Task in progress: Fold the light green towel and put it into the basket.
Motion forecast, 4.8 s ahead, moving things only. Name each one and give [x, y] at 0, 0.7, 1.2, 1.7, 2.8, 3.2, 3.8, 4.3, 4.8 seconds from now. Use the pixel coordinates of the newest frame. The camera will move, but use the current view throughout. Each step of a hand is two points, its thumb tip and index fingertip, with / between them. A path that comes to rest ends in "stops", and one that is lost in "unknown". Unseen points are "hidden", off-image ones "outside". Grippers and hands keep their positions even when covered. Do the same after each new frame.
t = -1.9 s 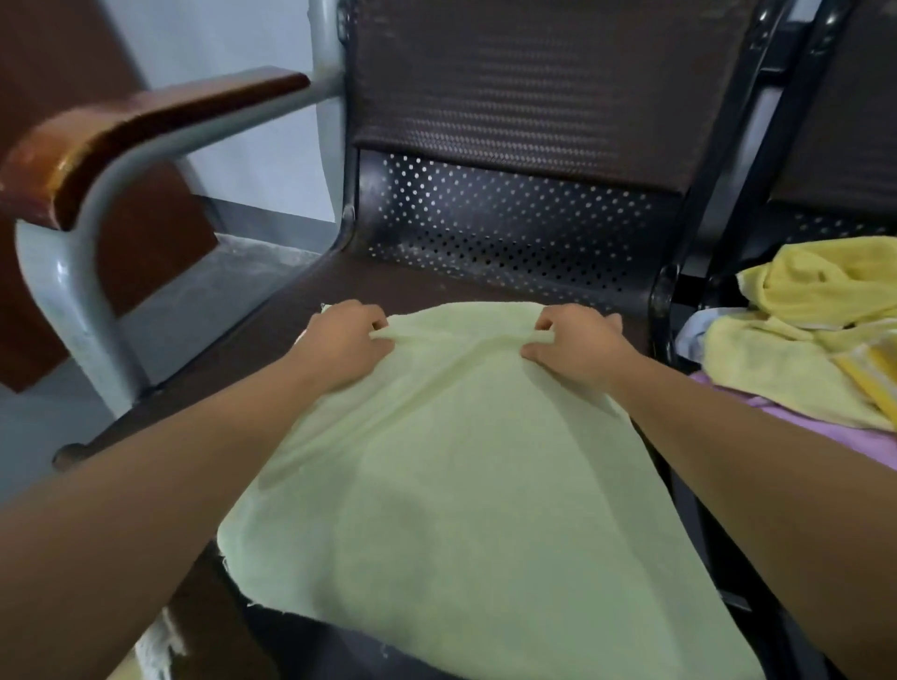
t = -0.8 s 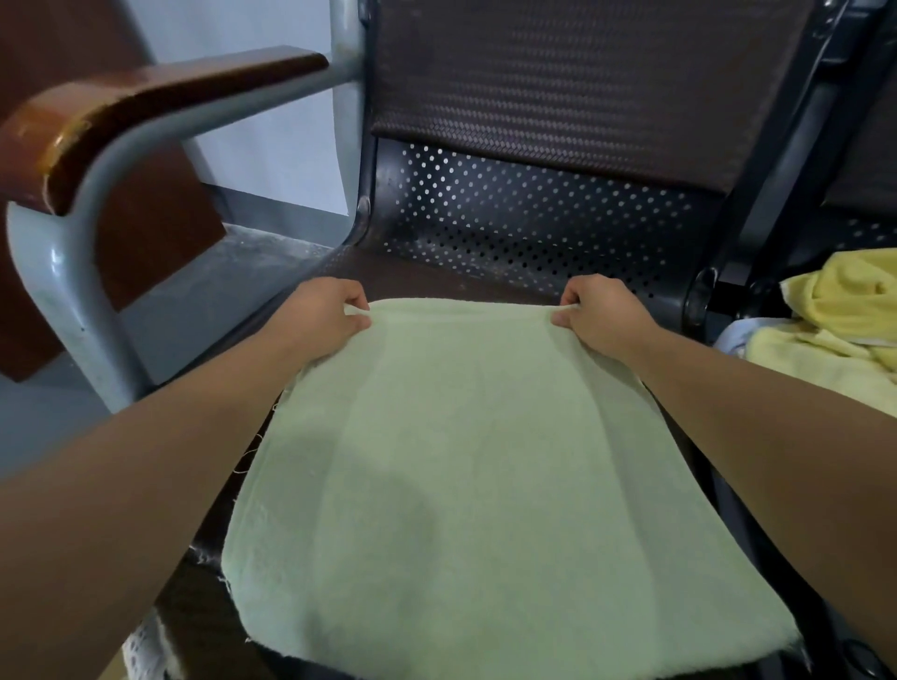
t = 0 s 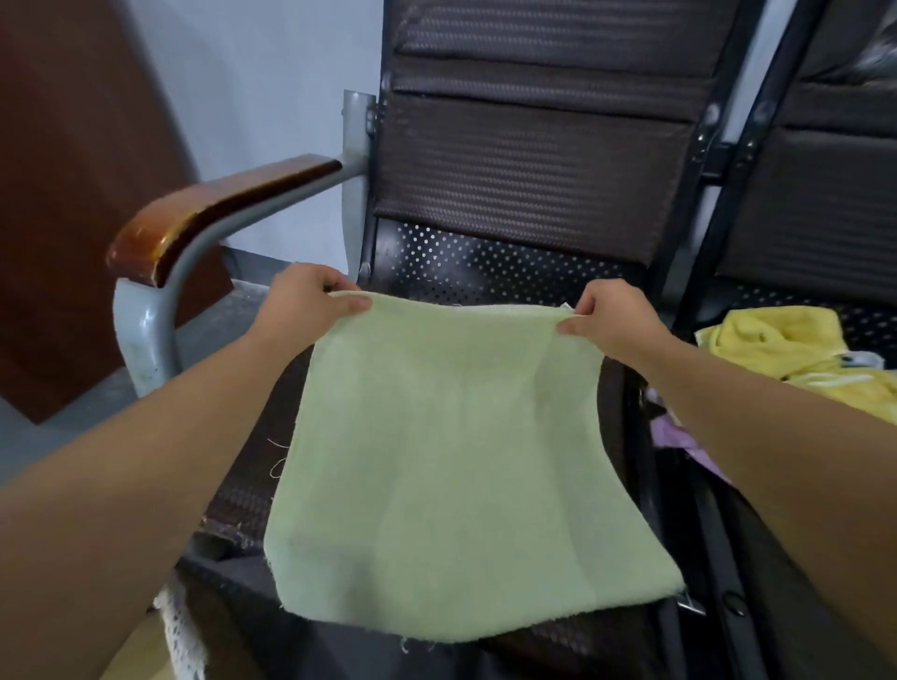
light green towel: [455, 463] [499, 225] [477, 541] [474, 504] [469, 483] [503, 497] [506, 476] [447, 492] [518, 496]
left hand: [371, 302]/[358, 307] [273, 81]/[268, 83] [285, 500]/[287, 530] [332, 391]/[331, 392] [347, 439]/[334, 400] [501, 417]/[482, 442] [453, 469]/[431, 476] [422, 431]/[410, 438] [469, 446]/[464, 457]
right hand: [559, 326]/[587, 330] [753, 125]/[813, 107] [687, 537]/[712, 521] [632, 432]/[630, 432] [479, 519]/[485, 479] [521, 416]/[512, 456] [497, 503]/[503, 461] [458, 469]/[450, 460] [546, 455]/[568, 477]

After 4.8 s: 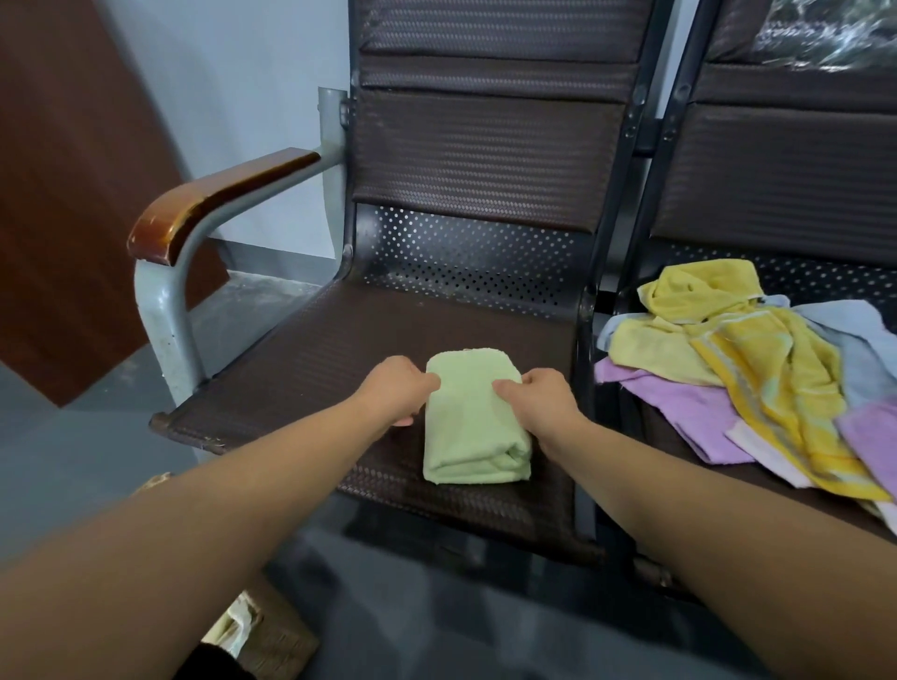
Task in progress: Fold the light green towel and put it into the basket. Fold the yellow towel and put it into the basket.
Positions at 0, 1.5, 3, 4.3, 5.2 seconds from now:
light green towel: [474, 418] outside outside hidden hidden
yellow towel with white stripes: [760, 362] hidden hidden [764, 350] [782, 382]
left hand: [432, 381]/[430, 391] outside outside [676, 366]/[657, 347] [772, 337]/[781, 346]
right hand: [497, 385]/[513, 400] outside/[14, 564] outside/[74, 657] [783, 370]/[802, 352] [802, 364]/[800, 360]

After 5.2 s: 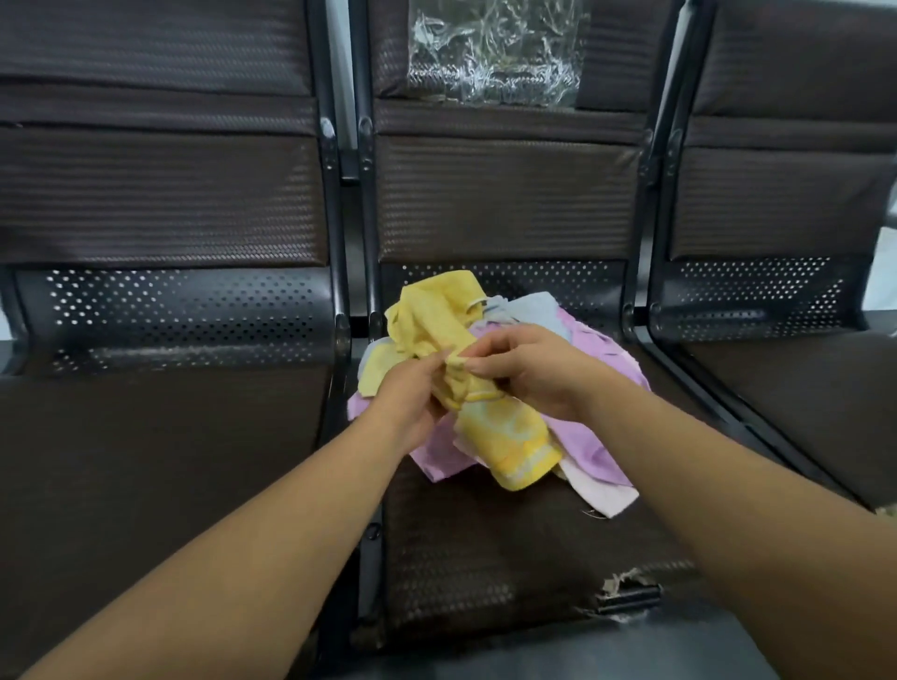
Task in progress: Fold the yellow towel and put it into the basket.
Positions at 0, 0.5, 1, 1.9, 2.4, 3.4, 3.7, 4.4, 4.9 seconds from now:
yellow towel with white stripes: [474, 386] [384, 401] [145, 512] [43, 503] [21, 578] [54, 545] [76, 506] [84, 521] [72, 578]
left hand: [455, 348]/[470, 352] [381, 314]/[399, 308] [136, 397]/[138, 364] outside [19, 450]/[56, 405] outside/[13, 380] outside outside outside
right hand: [462, 374]/[460, 370] [404, 258]/[391, 284] [186, 353]/[184, 372] [135, 424]/[129, 437] [29, 450]/[22, 441] outside [129, 350]/[124, 357] [215, 351]/[186, 372] [203, 506]/[217, 515]

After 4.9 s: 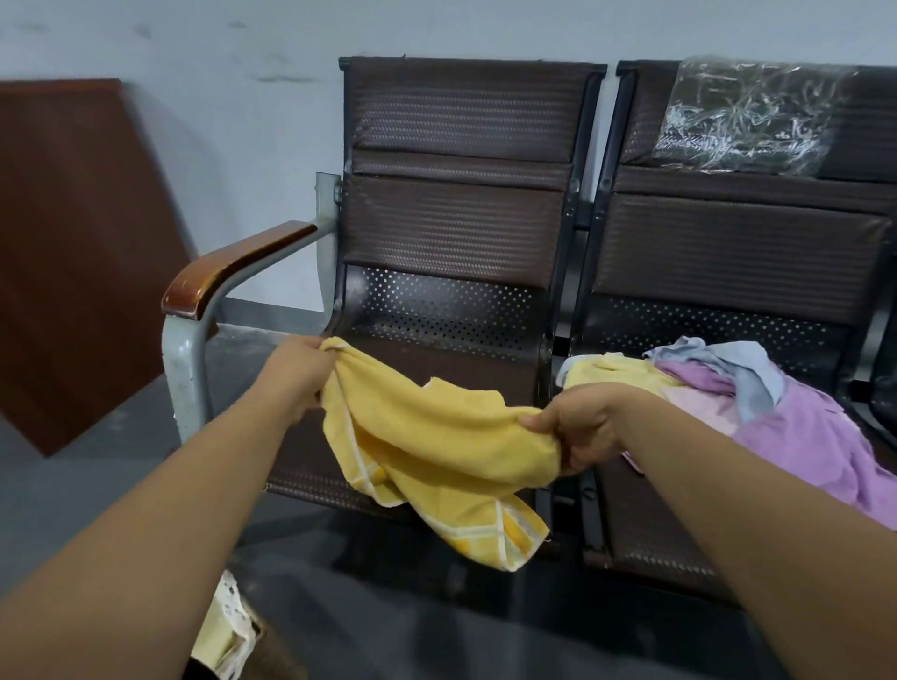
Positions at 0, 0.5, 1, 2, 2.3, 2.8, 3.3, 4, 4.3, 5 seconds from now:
yellow towel with white stripes: [442, 446] [462, 389] [458, 312] [448, 355] [439, 350] [428, 230] [434, 389] [440, 463] [440, 438] [441, 440]
left hand: [331, 352]/[341, 355] [335, 299]/[352, 305] [302, 196]/[308, 147] [299, 223]/[321, 217] [300, 236]/[315, 228] [292, 135]/[291, 127] [320, 380]/[318, 379] [311, 425]/[308, 434] [333, 374]/[338, 378] [356, 428]/[323, 423]
right hand: [517, 426]/[515, 437] [561, 297]/[559, 289] [623, 165]/[660, 149] [609, 247]/[614, 255] [569, 252]/[565, 248] [562, 127]/[561, 122] [560, 374]/[553, 375] [549, 417]/[554, 418] [543, 384]/[547, 385] [396, 456]/[407, 423]

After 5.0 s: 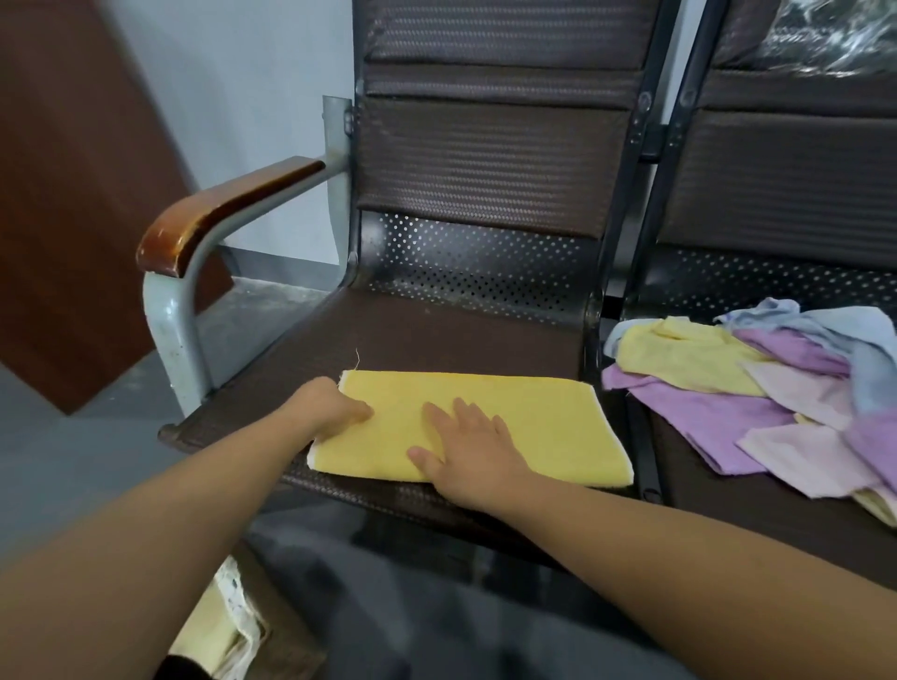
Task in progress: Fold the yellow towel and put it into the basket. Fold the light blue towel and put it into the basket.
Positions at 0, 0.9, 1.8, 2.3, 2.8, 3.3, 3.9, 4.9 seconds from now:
yellow towel with white stripes: [469, 423] [495, 426] [507, 414] [489, 417] [503, 423] [380, 360] [63, 580] [180, 619]
left hand: [370, 407]/[333, 399] [446, 405]/[445, 377] [457, 401]/[444, 407] [476, 353]/[481, 365] [483, 384]/[455, 400] [380, 346]/[391, 328] [50, 561]/[73, 554] [163, 647]/[178, 574]
right hand: [415, 445]/[430, 403] [480, 410]/[503, 397] [468, 430]/[482, 399] [495, 347]/[482, 375] [536, 423]/[532, 411] [422, 329]/[425, 350] [113, 520]/[134, 498] [199, 636]/[189, 584]

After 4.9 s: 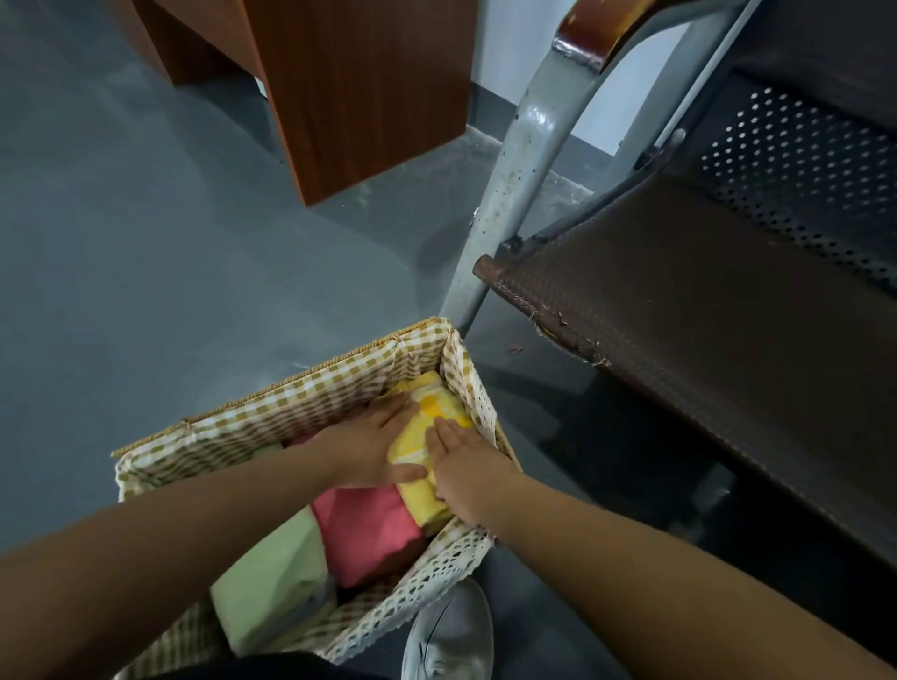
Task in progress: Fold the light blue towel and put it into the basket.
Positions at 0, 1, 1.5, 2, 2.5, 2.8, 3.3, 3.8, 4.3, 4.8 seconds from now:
yellow towel with white stripes: [425, 446] [578, 636] hidden hidden hidden hidden hidden hidden hidden hidden
left hand: [427, 470]/[413, 401] outside outside outside outside unknown
right hand: [438, 471]/[431, 417] outside outside outside outside outside outside outside unknown

